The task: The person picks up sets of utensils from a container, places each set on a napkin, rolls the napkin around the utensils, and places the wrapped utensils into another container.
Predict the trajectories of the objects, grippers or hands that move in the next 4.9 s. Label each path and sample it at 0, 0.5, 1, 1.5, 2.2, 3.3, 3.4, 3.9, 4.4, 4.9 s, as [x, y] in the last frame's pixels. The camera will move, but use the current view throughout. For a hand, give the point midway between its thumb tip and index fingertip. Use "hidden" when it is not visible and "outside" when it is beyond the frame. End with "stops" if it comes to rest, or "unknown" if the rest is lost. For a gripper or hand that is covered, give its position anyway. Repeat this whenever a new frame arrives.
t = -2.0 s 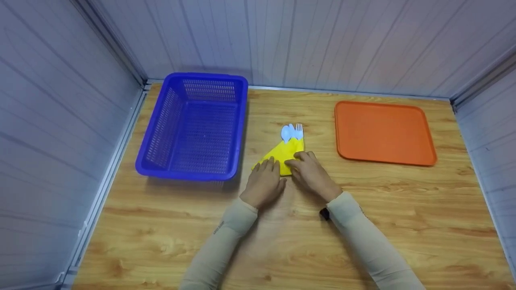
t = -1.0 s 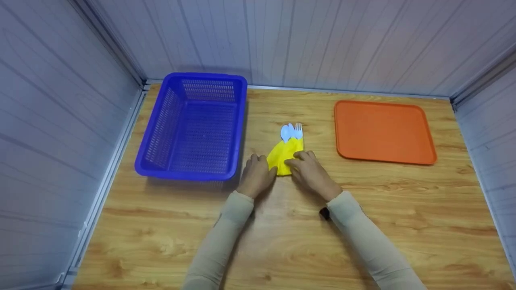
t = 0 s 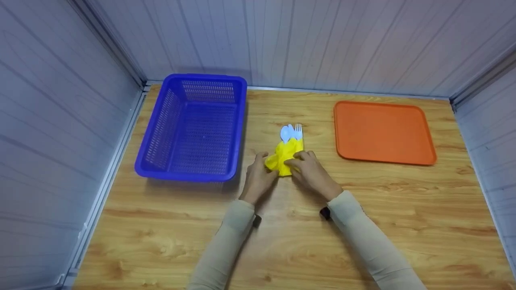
left hand: [269, 160] [277, 164] [283, 163] [289, 163] [289, 164] [297, 175] [297, 175] [295, 168] [285, 154] [290, 157]
right hand: [285, 165] [285, 165] [288, 161] [293, 161] [303, 153] [301, 162] stops

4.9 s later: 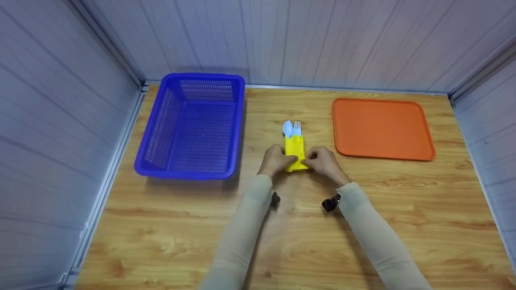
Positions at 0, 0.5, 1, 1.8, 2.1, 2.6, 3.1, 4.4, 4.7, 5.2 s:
left hand: [289, 155] [292, 155] [293, 155] [291, 157] [292, 158] [294, 157] [294, 155] [299, 160] [298, 160] [291, 156]

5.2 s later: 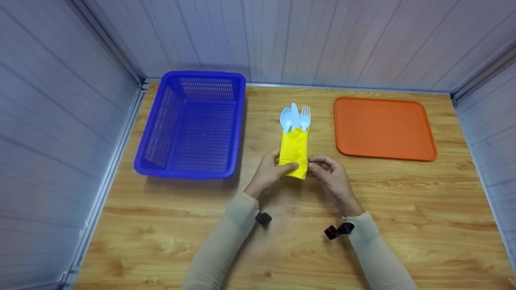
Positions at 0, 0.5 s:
yellow napkin with white plastic cutlery: [294, 143] [247, 110]
left hand: [292, 155] [246, 127]

